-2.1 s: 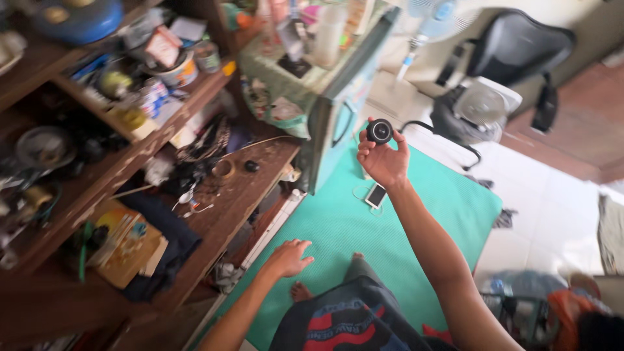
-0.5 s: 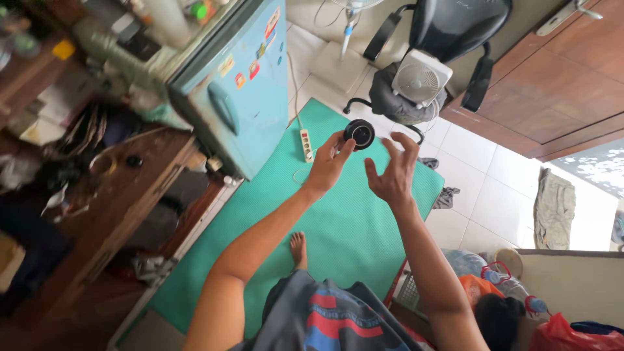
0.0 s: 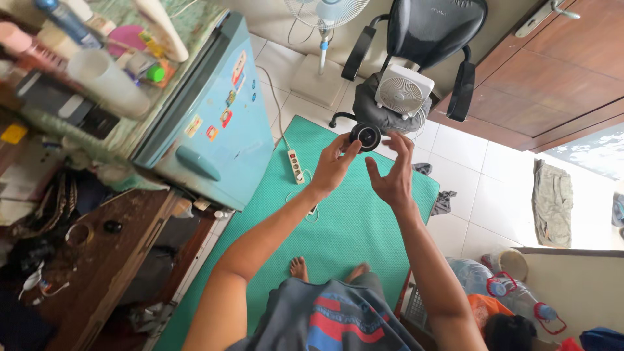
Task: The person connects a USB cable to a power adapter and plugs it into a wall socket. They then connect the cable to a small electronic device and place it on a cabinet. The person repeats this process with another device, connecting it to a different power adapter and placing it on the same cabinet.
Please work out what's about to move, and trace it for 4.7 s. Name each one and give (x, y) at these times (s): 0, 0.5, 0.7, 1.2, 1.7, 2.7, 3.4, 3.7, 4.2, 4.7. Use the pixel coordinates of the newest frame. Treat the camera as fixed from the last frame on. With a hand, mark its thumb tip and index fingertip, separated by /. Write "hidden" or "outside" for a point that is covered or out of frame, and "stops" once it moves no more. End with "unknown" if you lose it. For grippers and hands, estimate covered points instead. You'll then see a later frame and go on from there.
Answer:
round black RGB phone cooler: (366, 137) (423, 79) (435, 57) (438, 28) outside outside outside outside outside outside
left hand: (359, 142)/(363, 138) (417, 84)/(413, 80) (433, 63)/(427, 62) (437, 30)/(430, 25) outside outside outside outside outside outside
right hand: (365, 159)/(386, 134) (438, 95)/(437, 63) (460, 66)/(458, 34) (461, 34)/(453, 9) outside outside outside outside outside outside

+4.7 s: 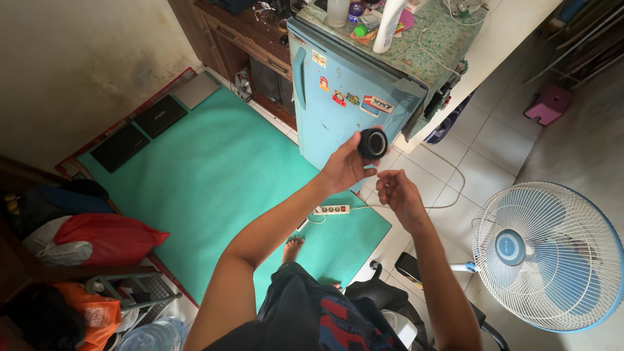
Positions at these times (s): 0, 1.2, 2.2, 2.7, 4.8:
round black RGB phone cooler: (373, 143) (385, 177) (388, 143) (394, 97) (419, 25)
left hand: (353, 132)/(378, 130) (387, 195)/(377, 166) (353, 161)/(350, 135) (387, 105)/(396, 90) (425, 40)/(414, 14)
right hand: (404, 170)/(380, 177) (390, 182)/(391, 165) (407, 137)/(370, 139) (389, 112)/(404, 75) unknown

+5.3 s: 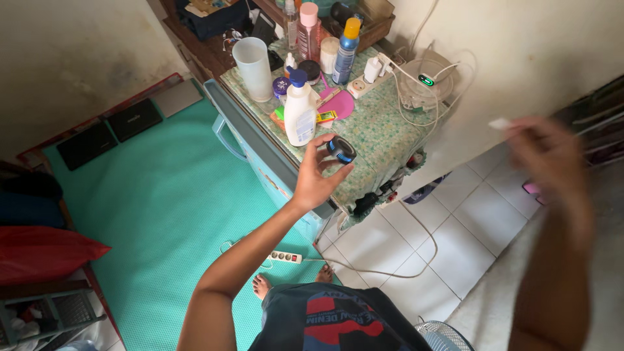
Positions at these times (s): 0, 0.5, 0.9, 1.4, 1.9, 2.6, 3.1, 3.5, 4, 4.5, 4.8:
white USB cable: (429, 122) (437, 145) (437, 143) (437, 143) (437, 141) (433, 154) (433, 154) (435, 152) (432, 151) (434, 147) (441, 151)
left hand: (351, 168)/(333, 135) (353, 161)/(328, 131) (337, 160)/(329, 125) (308, 142)/(345, 131) (316, 146)/(339, 127) (317, 153)/(341, 130) (318, 155)/(339, 129) (320, 157)/(338, 128) (345, 175)/(321, 126) (341, 167)/(334, 139) (352, 172)/(345, 141)
right hand: (511, 132)/(508, 128) (418, 172)/(413, 172) (417, 166)/(412, 163) (416, 168)/(412, 166) (410, 166)/(406, 160) (395, 159)/(389, 153) (390, 160)/(385, 156) (393, 157)/(388, 155) (398, 161)/(392, 156) (393, 160)/(387, 155) (386, 156)/(383, 153)

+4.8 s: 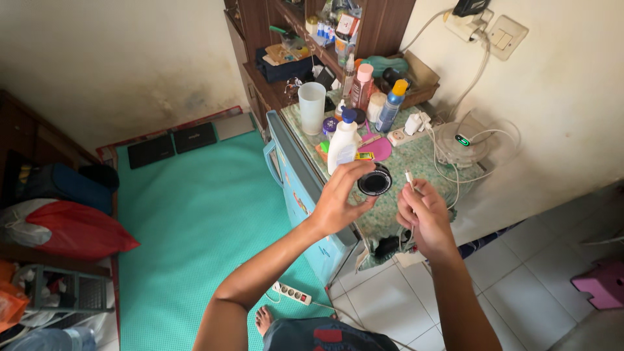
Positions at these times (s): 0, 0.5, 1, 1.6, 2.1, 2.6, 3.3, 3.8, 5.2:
round black RGB phone cooler: (374, 180) (380, 181) (371, 171) (373, 175) (375, 177) (384, 188) (392, 182) (408, 177) (405, 177)
white USB cable: (457, 185) (453, 183) (450, 174) (442, 163) (445, 166) (448, 168) (441, 166) (458, 171) (461, 169)
left hand: (375, 198)/(372, 168) (376, 197)/(378, 175) (369, 187)/(375, 170) (372, 194)/(373, 172) (373, 197)/(376, 174) (380, 206)/(382, 171) (388, 206)/(374, 168) (392, 201)/(391, 170) (393, 198)/(396, 164)
right hand: (407, 189)/(405, 186) (401, 190)/(399, 183) (405, 182)/(400, 176) (404, 183)/(406, 174) (406, 188)/(408, 178) (408, 194)/(408, 183) (390, 204)/(403, 167) (395, 192)/(423, 162) (393, 189)/(419, 169)

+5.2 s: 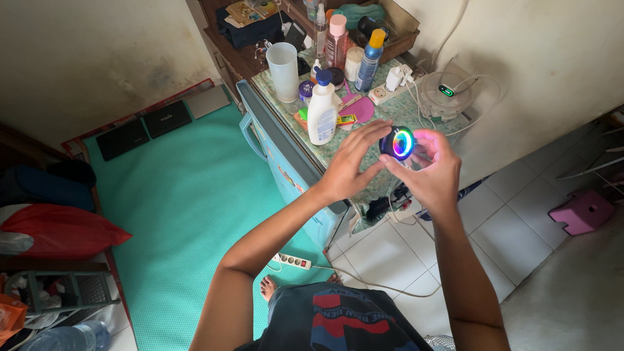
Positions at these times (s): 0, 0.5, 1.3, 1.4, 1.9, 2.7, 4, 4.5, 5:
round black RGB phone cooler: (398, 143) (399, 144) (399, 145) (399, 145) (402, 122) (386, 108) (406, 133) (399, 126) (399, 107)
white USB cable: (456, 131) (459, 132) (462, 135) (462, 135) (468, 127) (480, 121) (440, 150) (432, 148) (451, 121)
left hand: (386, 166)/(388, 130) (386, 166)/(391, 131) (387, 167)/(392, 133) (387, 167)/(391, 134) (387, 158)/(380, 110) (373, 135)/(370, 100) (407, 154)/(402, 116) (400, 142)/(395, 115) (396, 118)/(395, 94)
right hand: (386, 157)/(412, 134) (386, 157)/(412, 135) (386, 159)/(412, 136) (386, 159)/(412, 137) (384, 136)/(414, 106) (373, 126)/(395, 86) (419, 118)/(405, 132) (444, 95)/(438, 109) (494, 93)/(478, 111)

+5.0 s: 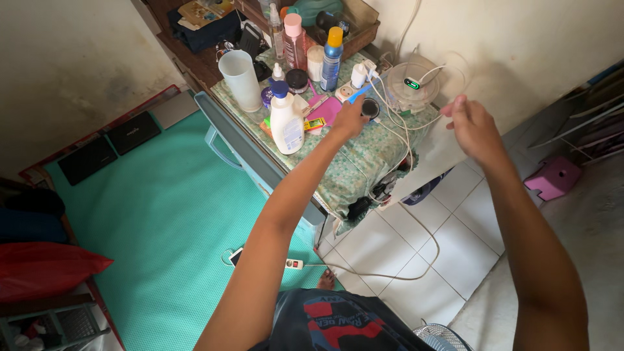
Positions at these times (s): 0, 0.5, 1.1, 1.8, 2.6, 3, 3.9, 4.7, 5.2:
round black RGB phone cooler: (369, 108) (367, 108) (366, 104) (426, 108) (417, 96) (423, 93) (424, 87) (426, 87) (435, 93)
white USB cable: (419, 127) (414, 127) (416, 125) (459, 75) (462, 70) (463, 69) (465, 64) (466, 63) (475, 102)
left hand: (367, 120)/(363, 95) (377, 120)/(355, 101) (375, 118)/(357, 95) (421, 141)/(407, 103) (403, 188)/(392, 173) (405, 190)/(394, 176) (407, 192)/(394, 180) (401, 195)/(393, 177) (369, 202)/(365, 178)
right hand: (459, 95)/(446, 113) (444, 105)/(432, 120) (439, 118)/(434, 124) (415, 122)/(428, 99) (410, 108)/(421, 86) (415, 107)/(428, 85) (416, 97)/(431, 80) (423, 93)/(443, 72) (379, 180)/(387, 166)

